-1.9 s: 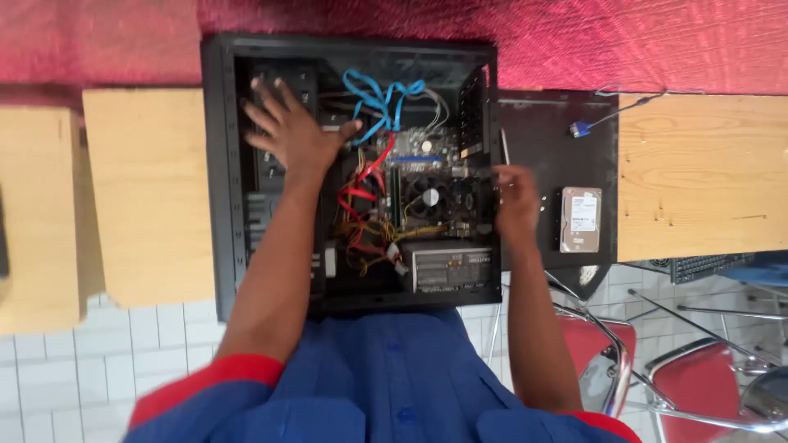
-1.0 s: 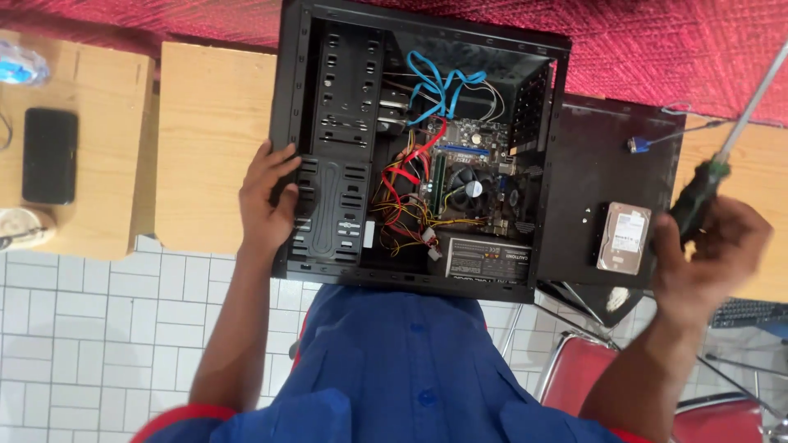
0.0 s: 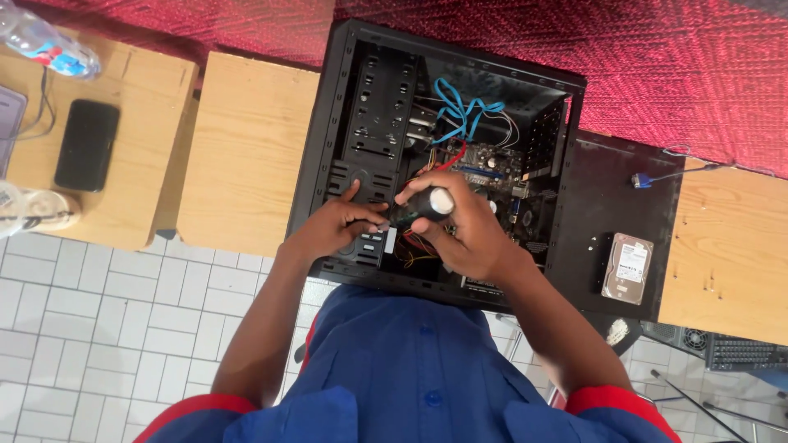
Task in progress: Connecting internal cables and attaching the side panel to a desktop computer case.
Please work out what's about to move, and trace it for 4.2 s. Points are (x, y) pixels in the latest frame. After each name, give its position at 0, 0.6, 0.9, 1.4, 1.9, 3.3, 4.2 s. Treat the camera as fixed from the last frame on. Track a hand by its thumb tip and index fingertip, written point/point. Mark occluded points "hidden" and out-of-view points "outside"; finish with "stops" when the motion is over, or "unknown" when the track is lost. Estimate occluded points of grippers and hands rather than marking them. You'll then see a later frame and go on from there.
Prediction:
screwdriver with black and green handle: (419, 207) (401, 226) (396, 216) (403, 219) (396, 205) (389, 224) (386, 230)
left hand: (379, 227)/(388, 223) (378, 229)/(384, 228) (375, 227)/(386, 229) (360, 187)/(374, 174) (403, 217)/(410, 200) (401, 243)/(397, 210) (405, 255)/(393, 209)
right hand: (415, 218)/(415, 184) (387, 251)/(377, 215) (381, 240)/(375, 206) (366, 245)/(386, 205) (385, 227)/(383, 206) (386, 243)/(385, 208) (389, 246)/(373, 206)

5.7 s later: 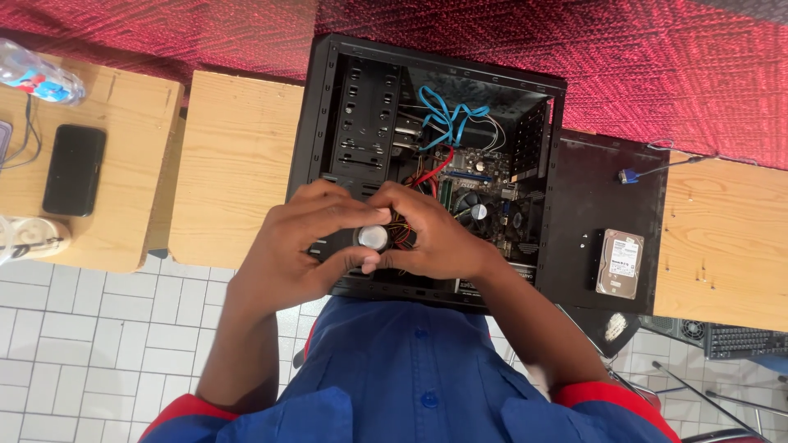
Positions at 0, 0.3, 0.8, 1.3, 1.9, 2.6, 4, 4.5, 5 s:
screwdriver with black and green handle: (371, 237) (386, 231) (392, 234) (386, 232) (370, 248) (376, 245) (360, 246) (363, 248) (374, 241)
left hand: (378, 254)/(386, 218) (378, 264)/(382, 214) (379, 245)/(403, 211) (373, 243)/(398, 210) (390, 275)/(382, 231) (383, 263)/(385, 227) (371, 267)/(352, 242) (360, 265)/(348, 252) (374, 256)/(364, 240)
right hand: (367, 260)/(368, 220) (377, 256)/(380, 226) (380, 263)/(374, 225) (375, 258)/(368, 223) (364, 271)/(364, 233) (366, 269)/(363, 228) (369, 250)/(353, 235) (352, 263)/(367, 241) (372, 264)/(347, 220)

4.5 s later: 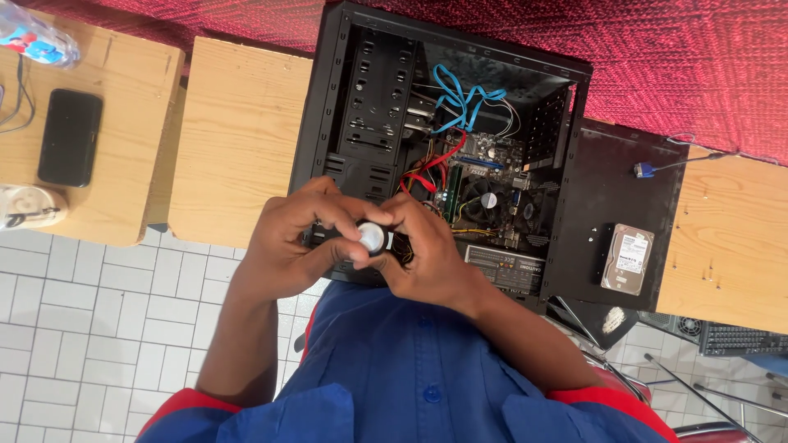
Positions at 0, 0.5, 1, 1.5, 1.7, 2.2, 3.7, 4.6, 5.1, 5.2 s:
screwdriver with black and green handle: (372, 237) (401, 235) (399, 235) (615, 245) (663, 205) (577, 244) (562, 141) stops
red SATA cable: (428, 167) (428, 167) (428, 167) (428, 167) (428, 167) (428, 167) (437, 171) (460, 144) (401, 186) (404, 183)
left hand: (370, 256)/(357, 242) (385, 247)/(375, 230) (383, 244)/(375, 225) (415, 224)/(401, 228) (399, 238)/(395, 245) (395, 232)/(398, 235) (408, 227)/(412, 235) (451, 173)/(449, 139) (446, 170)/(456, 137) (448, 170)/(456, 136)
right hand: (360, 252)/(376, 230) (379, 253)/(355, 207) (372, 253)/(368, 201) (622, 262)/(679, 215) (735, 233)/(761, 223) (575, 270)/(581, 275) (464, 136)/(462, 132) (466, 136)/(465, 128) (457, 129)/(458, 124) (461, 128)/(457, 122)

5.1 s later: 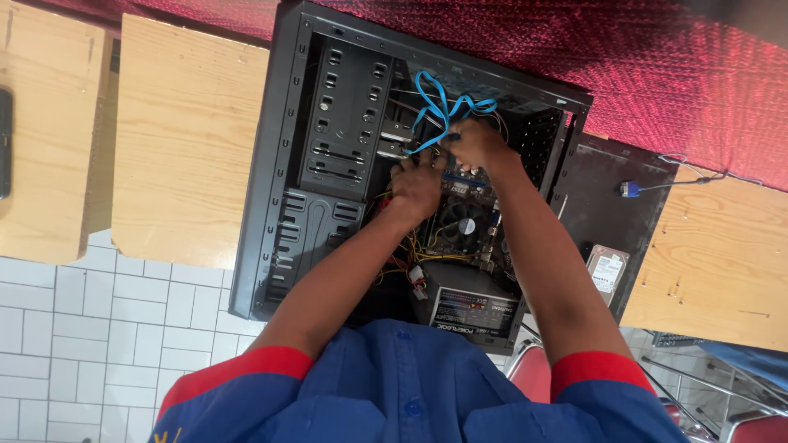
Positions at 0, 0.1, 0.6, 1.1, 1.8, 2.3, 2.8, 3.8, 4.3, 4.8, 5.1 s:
bunch of blue SATA cables: (446, 111) (446, 111) (446, 110) (449, 110) (452, 112) (453, 111) (459, 113) stops
right hand: (446, 145)/(447, 135) (450, 144)/(446, 133) (446, 144)/(441, 145) (458, 151)/(444, 135) (470, 140)/(469, 128) (449, 150)/(459, 134) (472, 146)/(470, 127) (470, 142)/(462, 136) (464, 145)/(459, 142) (481, 150)/(476, 154) (470, 146)/(472, 155)

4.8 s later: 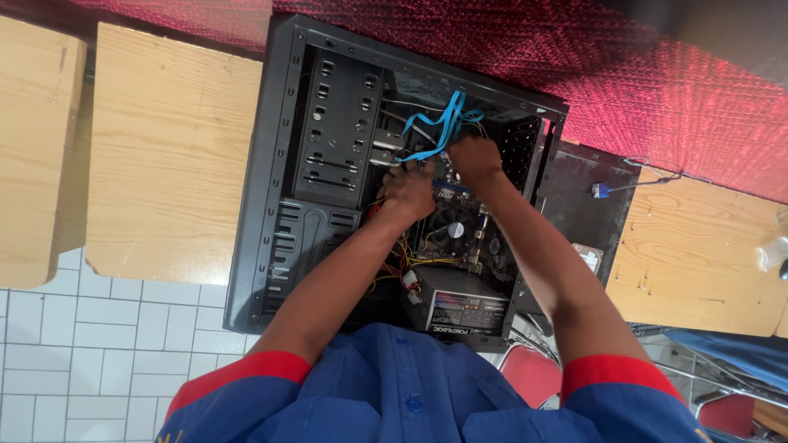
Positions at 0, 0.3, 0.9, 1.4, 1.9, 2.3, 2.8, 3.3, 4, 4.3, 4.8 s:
red SATA cable: (374, 209) (374, 210) (372, 211) (371, 208) (369, 208) (368, 208) (367, 210) (369, 210) (370, 213) (370, 211) (398, 192)
right hand: (464, 155)/(460, 159) (453, 151)/(455, 160) (462, 145)/(451, 134) (478, 161)/(473, 164) (451, 176)/(472, 176) (452, 172)/(464, 175) (462, 174)/(470, 178) (457, 172)/(471, 180) (457, 172)/(473, 181) (458, 171)/(474, 175) (437, 149)/(440, 141)

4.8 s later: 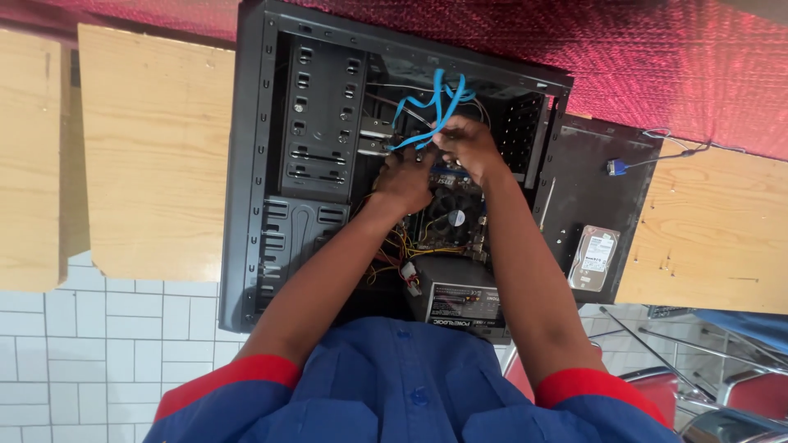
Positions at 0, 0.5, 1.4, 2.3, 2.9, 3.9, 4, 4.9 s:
red SATA cable: (398, 183) (428, 159) (426, 158) (432, 156) stops
left hand: (425, 188)/(431, 151) (422, 188)/(425, 148) (420, 153)/(420, 149) (422, 150)/(423, 146) (422, 150)/(424, 147) (424, 154)/(427, 149) (424, 156)/(426, 150) (431, 165)/(434, 138)
right hand: (435, 136)/(438, 127) (451, 143)/(455, 127) (433, 135)/(443, 125) (437, 141)/(444, 136) (444, 142)/(446, 130) (440, 114)/(441, 134) (437, 113)/(442, 131) (451, 99)/(448, 85)

